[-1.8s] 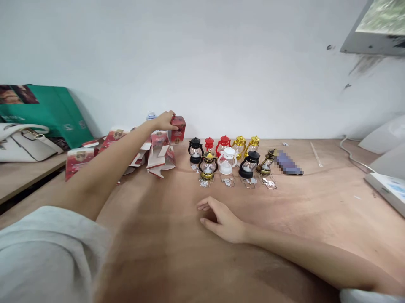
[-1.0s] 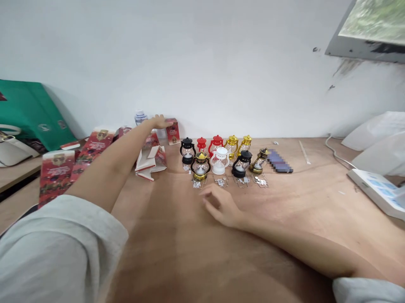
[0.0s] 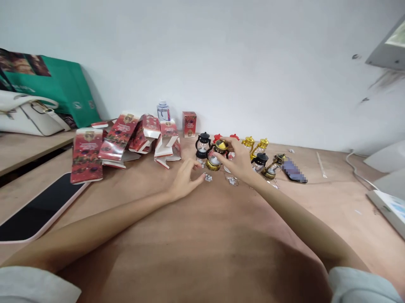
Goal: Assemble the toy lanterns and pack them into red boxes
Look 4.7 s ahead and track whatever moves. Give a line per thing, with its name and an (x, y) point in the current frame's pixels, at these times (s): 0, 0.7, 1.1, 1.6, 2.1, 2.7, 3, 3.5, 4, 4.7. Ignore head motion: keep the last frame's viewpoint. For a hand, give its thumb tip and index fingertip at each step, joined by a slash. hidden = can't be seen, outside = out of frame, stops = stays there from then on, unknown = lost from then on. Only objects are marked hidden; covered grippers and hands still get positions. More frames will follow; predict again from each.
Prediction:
bronze toy lantern: (216, 156) (203, 187) (189, 172) (217, 216) (194, 247) (197, 182) (197, 187) (196, 180) (199, 182) (192, 175)
silver button battery: hidden hidden hidden hidden hidden hidden hidden (211, 171) (205, 180) hidden
left hand: (204, 174)/(203, 170) (211, 199)/(207, 182) (189, 164)/(187, 168) (212, 215)/(209, 205) unknown
right hand: (216, 155)/(219, 142) (220, 185)/(217, 169) (214, 192)/(209, 180) (215, 215)/(213, 207) (217, 251)/(193, 219) (209, 177)/(208, 179) (213, 182)/(208, 183) (208, 174)/(214, 170) (208, 179)/(209, 181) (209, 177)/(203, 176)

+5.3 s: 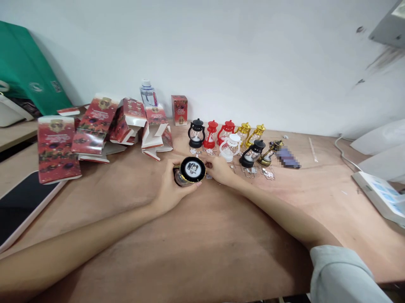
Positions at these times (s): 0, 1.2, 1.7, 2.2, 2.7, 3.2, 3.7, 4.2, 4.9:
bronze toy lantern: (190, 171) (190, 172) (184, 166) (189, 172) (190, 173) (191, 173) stops
silver button battery: hidden hidden hidden (205, 161) (195, 170) (196, 170) hidden hidden hidden
right hand: (202, 167)/(201, 169) (198, 171)/(200, 175) (202, 165)/(196, 165) (203, 162)/(200, 164) (197, 172)/(198, 172) (200, 169)/(200, 171) (195, 180)/(201, 166) (196, 166)/(200, 166) (218, 176)/(216, 177)

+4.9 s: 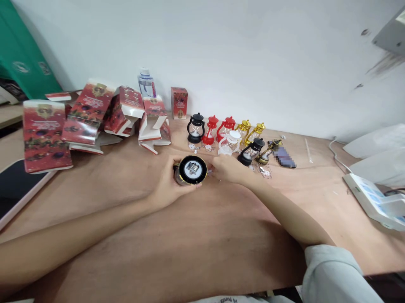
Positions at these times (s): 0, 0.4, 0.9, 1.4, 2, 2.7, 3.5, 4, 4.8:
bronze toy lantern: (190, 171) (188, 165) (182, 161) (188, 164) (187, 166) (189, 171) stops
white battery cover: (207, 175) (207, 175) (207, 175) (205, 168) (204, 155) (187, 168) (187, 172) stops
left hand: (199, 182)/(185, 163) (199, 177)/(185, 159) (195, 173)/(181, 159) (195, 175)/(180, 157) (198, 176)/(189, 159) (199, 179)/(193, 161) (195, 178)/(192, 165) (194, 179)/(194, 166) (194, 182)/(195, 168)
right hand: (216, 172)/(213, 173) (212, 178)/(205, 179) (213, 174)/(205, 175) (210, 169)/(203, 173) (207, 160)/(209, 158) (202, 167)/(198, 169) (199, 186)/(195, 191) (199, 184)/(195, 188) (203, 185)/(199, 191)

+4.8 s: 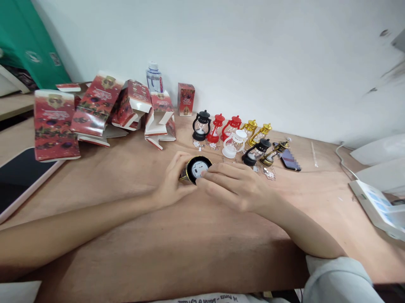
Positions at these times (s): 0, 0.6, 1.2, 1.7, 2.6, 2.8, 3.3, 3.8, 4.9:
bronze toy lantern: (196, 170) (196, 171) (199, 176) (201, 185) (197, 170) (197, 171) (201, 169) (202, 176) (203, 165)
white battery cover: (200, 169) (200, 170) (203, 175) (205, 185) (201, 169) (201, 170) hidden hidden hidden
left hand: (198, 179)/(201, 165) (201, 181)/(202, 165) (204, 186)/(202, 168) (204, 194)/(205, 174) (200, 183)/(199, 163) (200, 183)/(198, 168) (208, 186)/(202, 167) (207, 192)/(204, 172) (208, 182)/(201, 165)
right hand: (210, 182)/(205, 188) (212, 179)/(207, 188) (207, 177)/(207, 162) (205, 191)/(199, 165) (189, 185)/(197, 169) (190, 187)/(198, 172) (201, 170)/(209, 154) (211, 173)/(214, 162) (205, 166)/(215, 157)

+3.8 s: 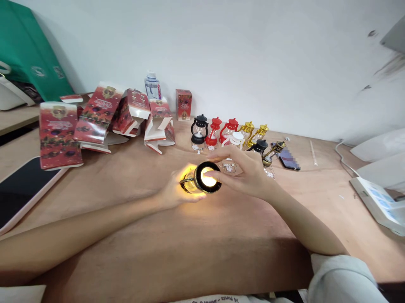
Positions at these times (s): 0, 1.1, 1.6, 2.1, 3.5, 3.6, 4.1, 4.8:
bronze toy lantern: (201, 178) (201, 168) (202, 176) (201, 180) (191, 163) (197, 172) (199, 179) (198, 173)
white battery cover: hidden hidden hidden hidden (193, 159) (200, 172) (202, 178) (202, 173)
small white plastic piece: hidden hidden hidden hidden (217, 160) (212, 157) (204, 168) (203, 165)
left hand: (206, 194)/(202, 174) (207, 184)/(200, 167) (207, 191)/(208, 173) unknown
right hand: (207, 175)/(210, 164) (203, 168)/(212, 159) (206, 174)/(208, 165) (202, 177)/(205, 174) (216, 162)/(212, 165) (217, 158)/(214, 161) (206, 170)/(206, 171) (206, 166)/(204, 170)

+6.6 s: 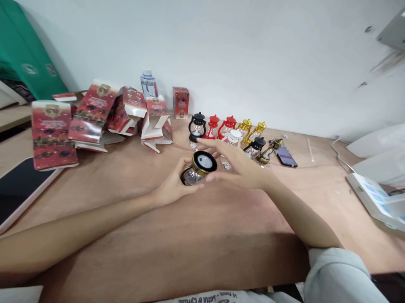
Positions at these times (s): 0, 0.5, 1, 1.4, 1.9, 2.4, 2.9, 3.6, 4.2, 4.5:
bronze toy lantern: (199, 167) (201, 163) (192, 170) (189, 167) (194, 179) (196, 182) (196, 182) (192, 183) stops
thin wire lantern handle: (216, 170) (216, 170) (216, 170) (214, 159) (222, 158) (218, 158) (218, 159) (215, 160) (212, 159) (211, 159)
left hand: (205, 184)/(197, 167) (202, 177)/(189, 159) (201, 173)/(197, 162) (194, 161)/(193, 155) (198, 169)/(203, 163) (202, 175)/(205, 168) (203, 176)/(205, 171) (199, 171)/(204, 171) stops
right hand: (205, 180)/(196, 142) (210, 179)/(208, 159) (216, 161)/(210, 161) (217, 160)/(215, 161) (213, 153)/(217, 155) (208, 153)/(211, 157) (206, 156)/(212, 159) (203, 158)/(211, 158) stops

